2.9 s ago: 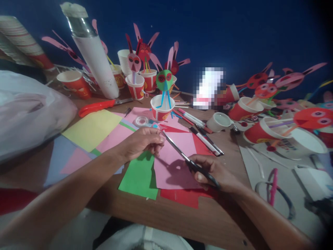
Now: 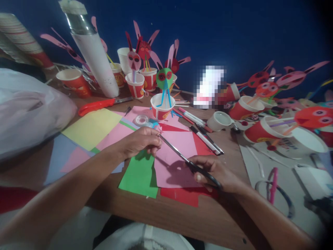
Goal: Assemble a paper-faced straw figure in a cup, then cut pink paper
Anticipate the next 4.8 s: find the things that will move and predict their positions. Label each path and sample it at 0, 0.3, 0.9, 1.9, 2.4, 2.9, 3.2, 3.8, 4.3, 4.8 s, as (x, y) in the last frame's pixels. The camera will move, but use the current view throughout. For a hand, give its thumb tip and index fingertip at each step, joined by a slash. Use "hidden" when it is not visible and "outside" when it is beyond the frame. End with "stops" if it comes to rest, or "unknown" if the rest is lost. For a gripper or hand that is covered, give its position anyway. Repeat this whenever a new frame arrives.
black-handled scissors: (189, 162) (189, 163) (191, 160) (189, 163) (189, 163) (189, 161) (194, 153) (204, 147) (184, 139) (181, 136)
small pink paper cutout: (159, 131) (159, 132) (163, 136) (158, 131) (158, 131) (159, 138) (163, 146) (166, 147) (176, 153) (174, 151)
left hand: (161, 144)/(159, 146) (162, 143)/(159, 146) (167, 138)/(162, 142) (161, 142)/(157, 145) (161, 143)/(157, 145) (162, 144)/(160, 147) (164, 143)/(161, 148) (169, 148)/(163, 149) (170, 160)/(169, 158) (173, 161)/(172, 156)
right hand: (192, 178)/(183, 169) (192, 179)/(183, 169) (192, 174)/(184, 166) (190, 179)/(184, 169) (190, 179)/(184, 170) (191, 176)/(184, 167) (192, 168)/(188, 155) (200, 163)/(195, 149) (178, 154)/(180, 138) (178, 152)/(177, 138)

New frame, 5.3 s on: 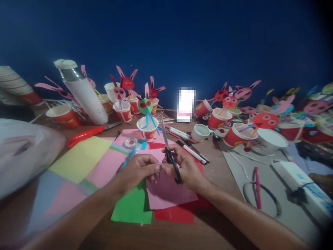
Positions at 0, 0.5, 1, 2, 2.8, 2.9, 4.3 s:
black-handled scissors: (169, 152) (166, 159) (164, 164) (165, 166) stops
small pink paper cutout: (161, 166) (149, 153) (147, 155) stops
left hand: (162, 166)/(158, 171) (151, 154)/(147, 155) (147, 154)/(146, 155) (148, 156)/(146, 159) stops
right hand: (161, 169)/(164, 153) (163, 174)/(163, 164) (163, 178)/(162, 170) (162, 181)/(162, 170) (164, 180)/(164, 171) stops

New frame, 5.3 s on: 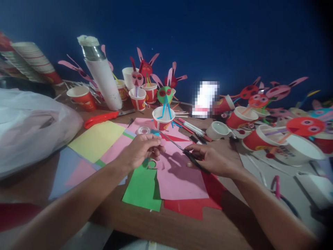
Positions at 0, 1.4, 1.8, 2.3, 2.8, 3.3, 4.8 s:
small pink paper cutout: (162, 142) (165, 143) (174, 156) (177, 156) (176, 153) (178, 153) hidden
left hand: (163, 143)/(162, 144) (166, 143)/(163, 144) (176, 153)/(171, 153) (178, 156)/(172, 158) (173, 151)/(170, 155) (172, 154)/(173, 156) (161, 150)/(162, 156)
right hand: (187, 163)/(183, 155) (199, 154)/(200, 157) (177, 157)/(176, 156) (181, 158)/(179, 160) (179, 155)/(179, 160) (181, 154)/(181, 159) (190, 172)/(187, 174)

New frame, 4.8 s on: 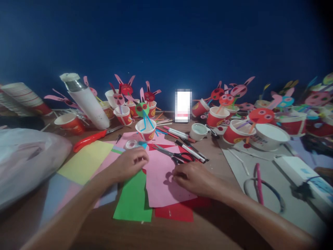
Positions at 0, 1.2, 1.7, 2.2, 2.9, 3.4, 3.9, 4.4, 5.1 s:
left hand: (146, 160)/(147, 165) (127, 175)/(127, 179) unknown
right hand: (176, 176)/(175, 179) (171, 172)/(176, 179) (171, 173)/(177, 178) (169, 174)/(175, 179) (169, 174)/(174, 177) (170, 173)/(174, 178) (173, 172)/(176, 178) (168, 175)/(174, 182) (170, 176)/(175, 182)

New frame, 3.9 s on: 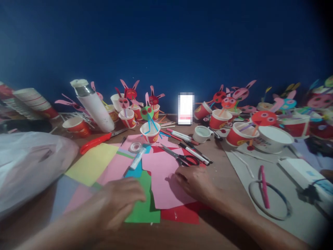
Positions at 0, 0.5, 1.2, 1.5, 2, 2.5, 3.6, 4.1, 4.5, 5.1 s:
left hand: (139, 198)/(143, 207) (154, 145)/(155, 144) (158, 144)/(156, 145) (151, 143)/(149, 145) (157, 143)/(154, 146) (154, 143)/(152, 145) (170, 189)/(161, 195) (141, 148)/(163, 151) (145, 149)/(172, 155) (166, 164)/(192, 180)
right hand: (177, 174)/(181, 180) (173, 177)/(179, 184) (174, 178)/(180, 184) (174, 178)/(180, 184) (175, 178)/(180, 183) (173, 178)/(180, 183) (178, 173)/(181, 180) (178, 176)/(183, 183) (181, 170)/(178, 169) (169, 189)/(166, 182)

